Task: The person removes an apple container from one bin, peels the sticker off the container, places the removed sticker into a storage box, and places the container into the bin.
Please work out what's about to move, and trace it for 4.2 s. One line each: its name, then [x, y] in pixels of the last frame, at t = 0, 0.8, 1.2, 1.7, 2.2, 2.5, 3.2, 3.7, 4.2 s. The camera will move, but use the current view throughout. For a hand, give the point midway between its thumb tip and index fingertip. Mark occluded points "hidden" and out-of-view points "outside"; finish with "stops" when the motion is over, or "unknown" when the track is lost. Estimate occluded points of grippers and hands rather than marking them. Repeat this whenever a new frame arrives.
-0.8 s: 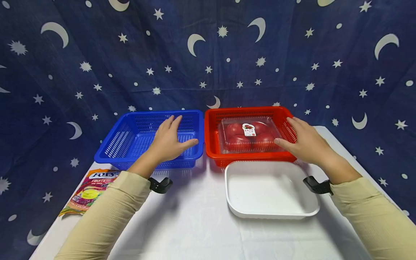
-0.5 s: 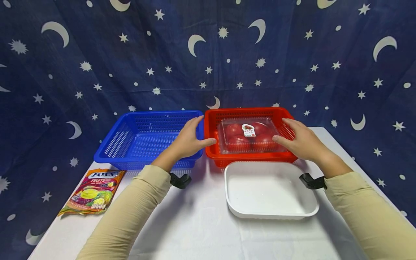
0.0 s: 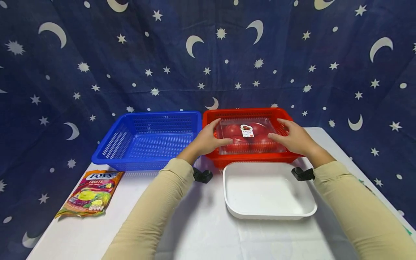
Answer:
clear plastic container of red apples: [249, 136] [249, 135] [249, 136] [249, 135] [249, 135] [252, 134] [251, 119] [235, 125] [212, 142]
white sticker with apple picture: [247, 131] [247, 131] [247, 131] [247, 131] [247, 131] [249, 128] [248, 112] [234, 116] [211, 134]
left hand: [227, 129] [233, 131] [232, 132] [232, 132] [232, 133] [232, 130] [228, 115] [210, 120] [182, 139]
right hand: [275, 127] [272, 132] [272, 134] [272, 134] [272, 134] [273, 131] [279, 114] [267, 120] [248, 140]

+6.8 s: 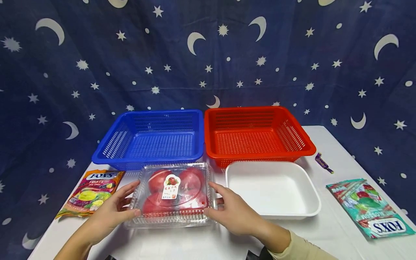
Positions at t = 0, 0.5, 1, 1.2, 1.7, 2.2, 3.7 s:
left hand: [140, 196] [142, 189] [149, 186] [149, 187] stops
right hand: [206, 197] [208, 188] [186, 189] [181, 191] [174, 193] stops

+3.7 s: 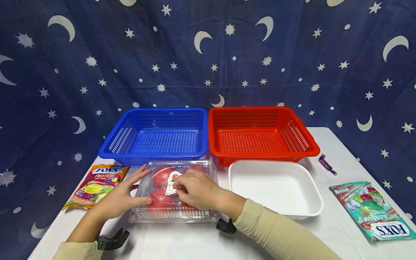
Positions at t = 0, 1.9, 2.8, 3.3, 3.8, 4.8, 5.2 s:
white sticker with apple picture: [172, 183] [184, 176] [217, 165] [245, 166] [254, 173] [254, 183] [255, 185]
right hand: [179, 191] [190, 180] [227, 174] [255, 176] [262, 181] [259, 192] [263, 194]

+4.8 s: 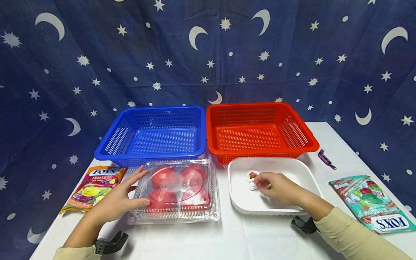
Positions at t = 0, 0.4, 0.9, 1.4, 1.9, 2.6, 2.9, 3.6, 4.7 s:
clear plastic container of red apples: [176, 190] [176, 190] [176, 190] [176, 190] [172, 196] [166, 202] stops
left hand: [151, 186] [150, 186] [150, 186] [150, 185] [146, 191] [137, 196] stops
right hand: [259, 190] [263, 192] [258, 183] [243, 185] [224, 195] [200, 196] [198, 195] stops

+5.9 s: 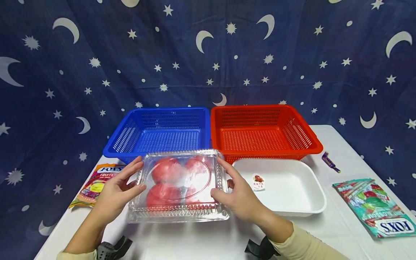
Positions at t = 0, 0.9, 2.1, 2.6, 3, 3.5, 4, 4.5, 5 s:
clear plastic container of red apples: [180, 185] [183, 159] [172, 198] [172, 197] [172, 197] [174, 191] [180, 179] [185, 159] [188, 132]
left hand: [144, 175] [145, 154] [141, 191] [142, 191] [141, 191] [141, 189] [126, 159] [129, 151] [122, 151]
right hand: [214, 175] [220, 149] [204, 189] [206, 194] [204, 196] [208, 187] [217, 176] [225, 157] [226, 131]

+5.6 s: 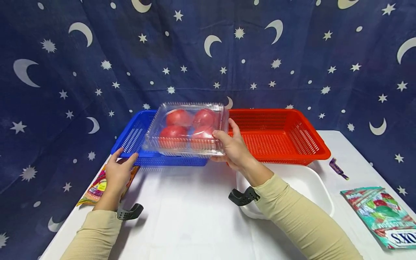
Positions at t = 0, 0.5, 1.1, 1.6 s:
clear plastic container of red apples: [188, 129] [182, 127] [174, 127] hidden
right hand: [222, 124] [212, 119] [199, 118] unknown

